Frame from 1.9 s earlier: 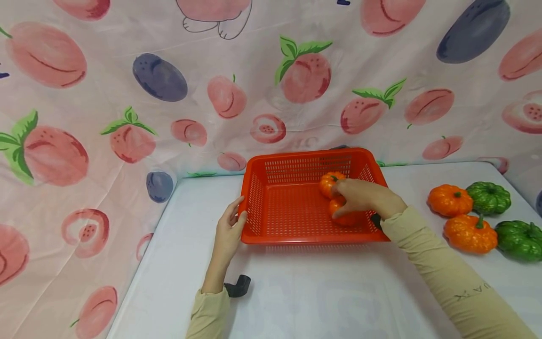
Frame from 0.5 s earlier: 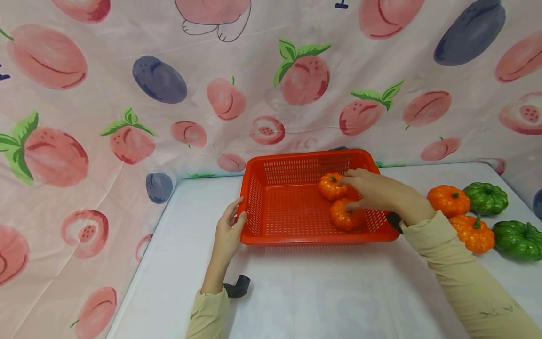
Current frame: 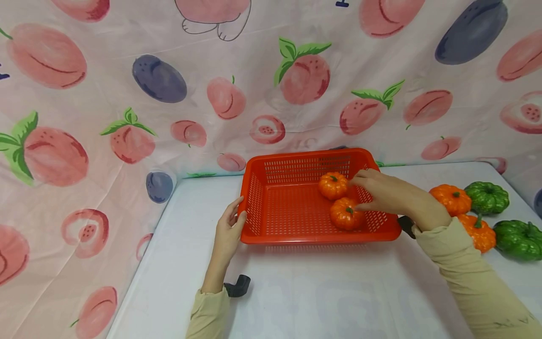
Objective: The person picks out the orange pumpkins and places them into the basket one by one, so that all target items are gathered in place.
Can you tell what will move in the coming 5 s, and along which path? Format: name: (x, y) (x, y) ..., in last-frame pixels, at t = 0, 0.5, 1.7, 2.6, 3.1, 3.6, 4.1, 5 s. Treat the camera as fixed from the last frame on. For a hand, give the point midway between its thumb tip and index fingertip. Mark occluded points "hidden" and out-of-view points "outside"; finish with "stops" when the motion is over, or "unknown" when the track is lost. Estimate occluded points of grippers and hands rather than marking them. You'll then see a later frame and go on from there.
right hand: (353, 199) (363, 200) (384, 203) (405, 208) (419, 214) (430, 220) (439, 225) (454, 233)

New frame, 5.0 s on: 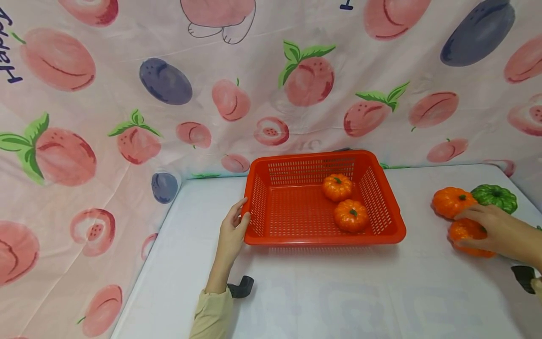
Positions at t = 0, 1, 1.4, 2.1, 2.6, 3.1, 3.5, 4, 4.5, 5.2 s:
orange pumpkin with long stem: (472, 237) (469, 235) (464, 232) (452, 223) (443, 215) (433, 206) (422, 201) (404, 195) (387, 189) (367, 188)
right hand: (461, 236) (460, 235) (455, 232) (442, 225) (432, 218) (425, 207) (415, 202) (397, 198) (382, 194) (363, 191)

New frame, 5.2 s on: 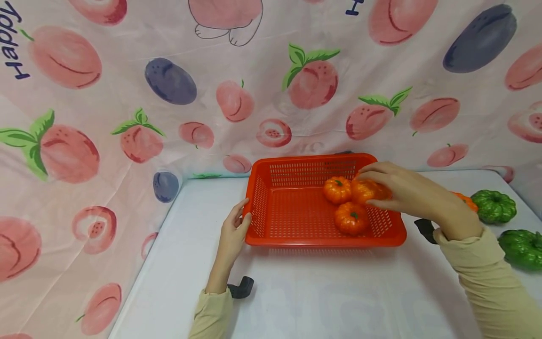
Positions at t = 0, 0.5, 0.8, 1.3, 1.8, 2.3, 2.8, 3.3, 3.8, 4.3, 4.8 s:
orange pumpkin with long stem: (370, 191) (360, 193) (353, 195) (344, 198) (337, 203) (330, 205) (326, 209) (322, 212) (320, 215) stops
right hand: (364, 194) (354, 196) (347, 197) (336, 201) (329, 205) (324, 208) (318, 210) (314, 213) (311, 215) stops

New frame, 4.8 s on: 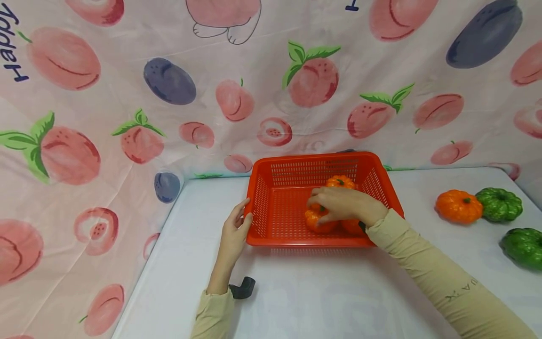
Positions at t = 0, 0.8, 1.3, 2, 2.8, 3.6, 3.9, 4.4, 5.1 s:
right hand: (314, 217) (321, 210) (332, 205) (348, 196) (365, 196) (380, 194) (384, 195) (389, 194) (399, 194)

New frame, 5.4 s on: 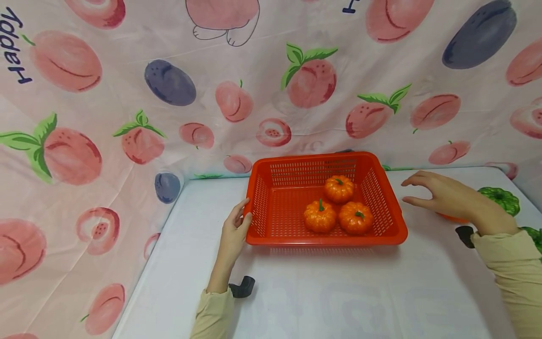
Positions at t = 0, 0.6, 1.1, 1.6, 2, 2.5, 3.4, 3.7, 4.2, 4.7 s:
orange pumpkin: (453, 216) (453, 216) (453, 216) (453, 216) (454, 206) (452, 206) (444, 204) (441, 200) (434, 196) (426, 192)
right hand: (402, 195) (416, 200) (428, 201) (435, 201) (438, 204) (440, 206) (435, 204) (431, 201) (425, 196) (418, 195)

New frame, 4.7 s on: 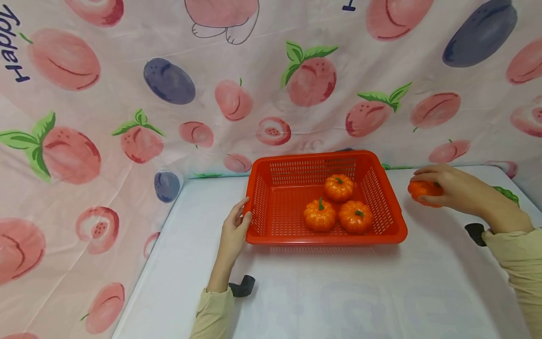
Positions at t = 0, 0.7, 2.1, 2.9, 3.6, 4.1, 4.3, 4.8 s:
orange pumpkin: (427, 190) (415, 184) (393, 179) (372, 179) (352, 180) (341, 182) (337, 182) (327, 183)
right hand: (418, 194) (404, 190) (383, 184) (364, 183) (344, 184) (334, 185) (331, 187) (320, 186)

